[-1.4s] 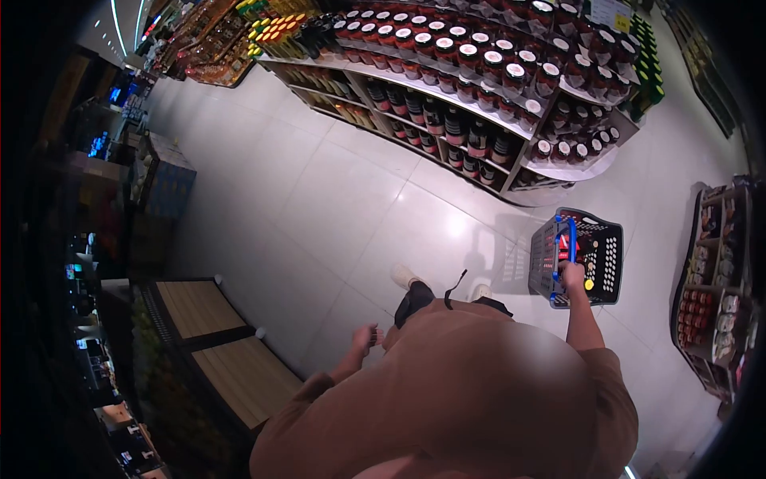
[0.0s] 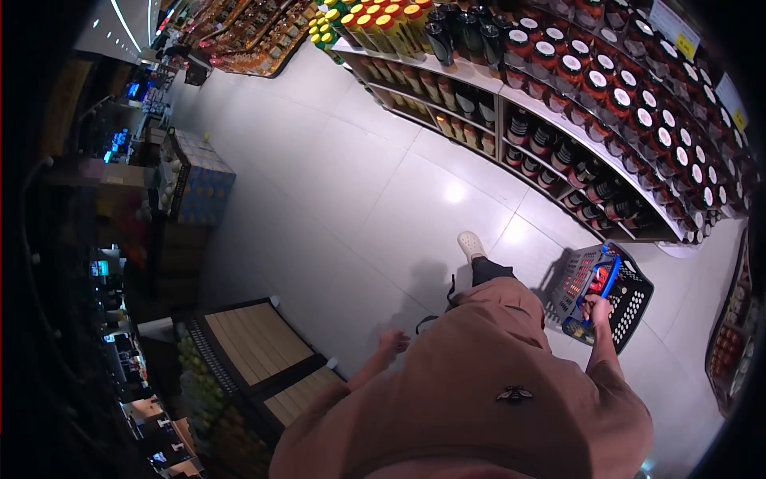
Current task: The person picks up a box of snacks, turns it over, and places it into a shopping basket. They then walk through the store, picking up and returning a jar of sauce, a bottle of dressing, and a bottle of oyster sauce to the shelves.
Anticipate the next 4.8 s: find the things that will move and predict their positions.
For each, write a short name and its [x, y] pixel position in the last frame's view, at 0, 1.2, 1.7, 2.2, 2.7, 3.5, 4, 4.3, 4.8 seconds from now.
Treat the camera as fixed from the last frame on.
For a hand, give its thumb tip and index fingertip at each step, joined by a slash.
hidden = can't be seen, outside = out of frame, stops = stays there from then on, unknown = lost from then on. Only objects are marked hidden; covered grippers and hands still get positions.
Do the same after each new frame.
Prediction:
gray shopping basket with blue handle: [602, 295] [540, 248] [531, 245] [525, 244] [521, 244] [511, 236] [525, 240] [528, 243] [532, 241]
dark sauce bottle with green label and orange cap: hidden hidden [510, 252] [510, 252] [510, 252] [518, 258] [514, 245] [523, 241] [554, 185]
left hand: [402, 327]/[405, 330] [329, 190]/[332, 194] [417, 136]/[424, 137] [509, 195]/[512, 198] [510, 195]/[513, 200] [506, 195]/[509, 201] [512, 196]/[517, 199] [515, 195]/[517, 199] [497, 154]/[505, 155]
right hand: [589, 296]/[591, 305] [496, 199]/[495, 207] [479, 194]/[484, 197] [474, 197]/[480, 199] [501, 208]/[500, 209] [512, 252]/[503, 260] [517, 245]/[504, 257] [519, 244]/[516, 261] [552, 210]/[558, 215]

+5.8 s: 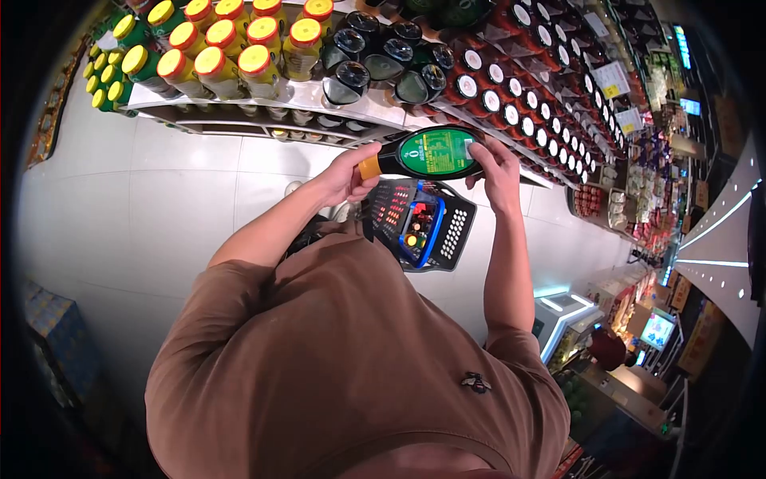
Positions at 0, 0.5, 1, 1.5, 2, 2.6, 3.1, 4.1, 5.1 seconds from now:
dark sauce bottle with green label and orange cap: [431, 153] [407, 137] [408, 127] [410, 95] [390, 96] [386, 94] [385, 93] [389, 97] [393, 100]
left hand: [375, 144]/[376, 172] [358, 135]/[371, 170] [354, 142]/[365, 171] [249, 219]/[252, 221] [261, 214]/[268, 212] [248, 228]/[255, 226] [254, 218]/[260, 217] [248, 227]/[253, 226] [230, 288]/[233, 285]
right hand: [471, 146]/[470, 138] [434, 155]/[436, 99] [427, 117]/[445, 102] [416, 100]/[439, 80] [392, 103]/[410, 78] [385, 101]/[401, 73] [389, 101]/[402, 73] [404, 115]/[415, 92] [408, 243]/[409, 244]

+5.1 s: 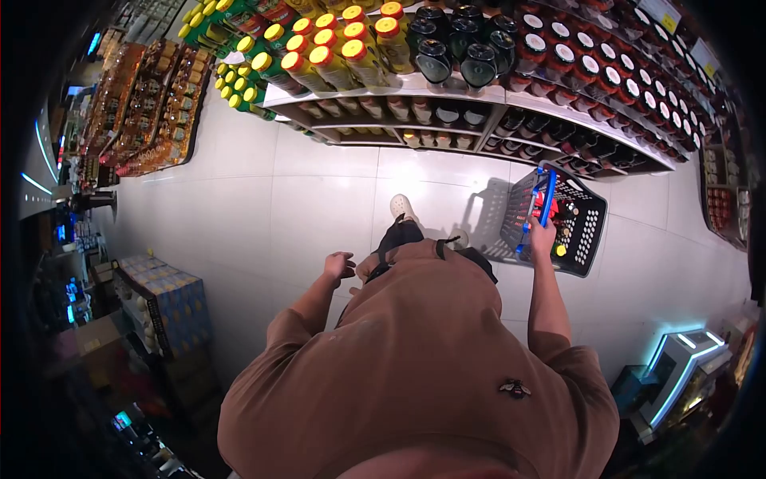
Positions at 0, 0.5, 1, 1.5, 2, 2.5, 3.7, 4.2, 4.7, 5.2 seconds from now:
gray shopping basket with blue handle: [557, 220] [523, 215] [510, 203] [527, 204] [505, 205] [527, 194] [457, 193] stops
yellow sauce bottle with red-rimmed cap: [528, 223] [528, 223] [528, 223] [528, 223] [519, 220] [526, 212] [252, 169] [280, 122] [344, 53] [358, 56]
left hand: [348, 254]/[353, 254] [309, 206]/[313, 207] [408, 170]/[415, 165] [477, 187]/[482, 192] [469, 185]/[478, 189] [477, 184]/[484, 187] [287, 205]/[322, 195] [310, 168]/[326, 142] [289, 226]/[296, 225] [297, 236]/[304, 233]
right hand: [529, 217]/[531, 220] [493, 211]/[497, 214] [454, 207]/[458, 211] [501, 226]/[502, 231] [503, 226]/[507, 237] [508, 227]/[503, 238] [326, 121]/[344, 135] [324, 90]/[358, 88] [363, 43]/[392, 32] [367, 49]/[392, 41]

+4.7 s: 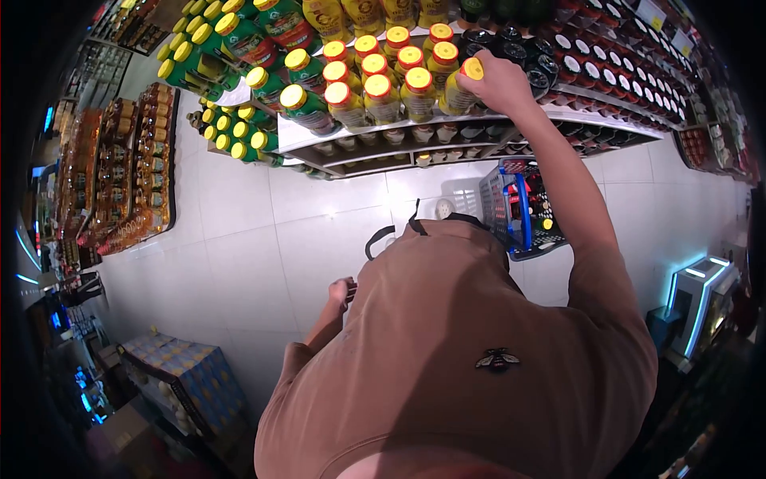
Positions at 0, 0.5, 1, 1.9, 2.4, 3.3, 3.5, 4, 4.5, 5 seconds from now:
gray shopping basket with blue handle: [527, 208] [527, 208] [527, 208] [527, 208] [507, 218] [512, 233] [508, 234] [430, 255] [379, 286] [377, 275]
left hand: [348, 279]/[353, 276] [358, 288]/[363, 283] [353, 286]/[356, 279] [320, 229]/[319, 224] [328, 370]/[299, 375] [395, 455]/[378, 469] [366, 456]/[346, 468] [259, 329]/[253, 324] [254, 309]/[251, 308] [236, 273]/[238, 270]
right hand: [461, 76]/[481, 64] [446, 80]/[465, 70] [447, 82]/[464, 67] [478, 97]/[497, 86] [511, 231]/[517, 231] [505, 242]/[507, 242] [502, 246]/[506, 246] [430, 274]/[440, 277] [358, 294]/[365, 300] [330, 287]/[339, 296]

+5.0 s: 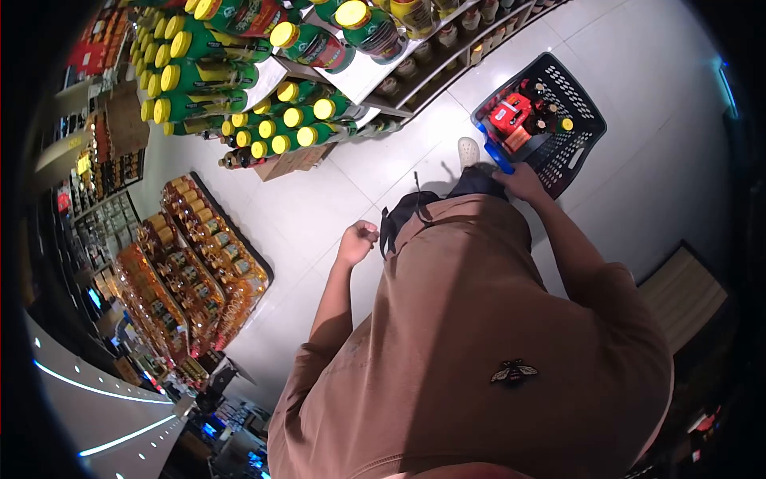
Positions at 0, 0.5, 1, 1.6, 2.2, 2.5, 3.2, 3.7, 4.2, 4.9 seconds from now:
gray shopping basket with blue handle: [539, 126] [538, 139] [542, 139] [536, 143] [543, 134] [547, 136] [528, 141] stops
green oyster sauce bottle with red label and yellow cap: [565, 123] [565, 123] [565, 123] [565, 130] [582, 128] [582, 138] [342, 245] [329, 238] [342, 170] [315, 115]
left hand: [377, 235]/[376, 232] [476, 187]/[482, 177] [522, 172]/[527, 168] [517, 168]/[522, 165] [522, 166]/[526, 162] [521, 176]/[527, 137] [345, 281]/[354, 240] [317, 291]/[349, 252] [322, 236]/[357, 188] [321, 166]/[308, 123]
right hand: [496, 177]/[508, 184] [488, 191]/[497, 184] [559, 146]/[558, 150] [560, 129]/[567, 140] [587, 137]/[593, 149] [601, 155]/[608, 159] [297, 222]/[334, 203] [265, 197]/[306, 185] [287, 119]/[321, 117] [244, 102]/[270, 71]

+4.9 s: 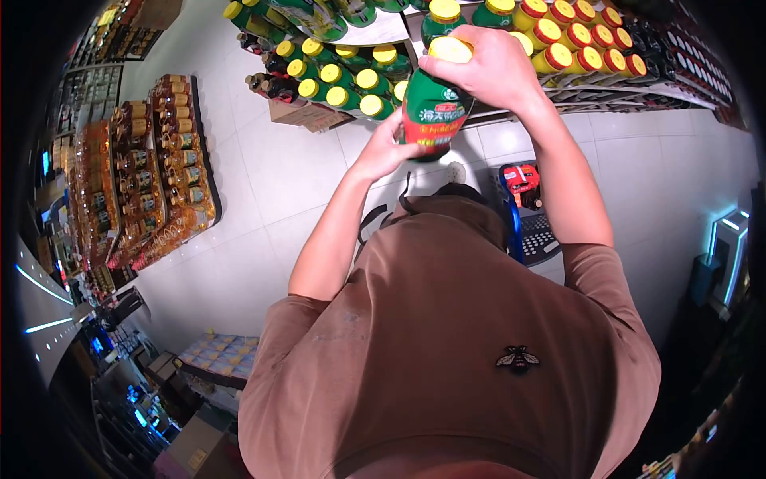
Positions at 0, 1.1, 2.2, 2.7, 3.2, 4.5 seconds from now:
gray shopping basket with blue handle: [527, 212] [527, 212] [527, 212] [545, 203] [538, 203] [467, 212]
green oyster sauce bottle with red label and yellow cap: [436, 108] [452, 66] stops
left hand: [423, 155]/[425, 109] [451, 109]/[429, 74] [411, 121]/[410, 100] [363, 187]/[365, 179] [339, 223]/[341, 217] [256, 237]/[263, 233]
right hand: [428, 64]/[453, 55] [442, 58]/[465, 42] [504, 79]/[509, 74] [515, 198]/[520, 205] [503, 241]/[510, 249] [408, 238]/[414, 243]

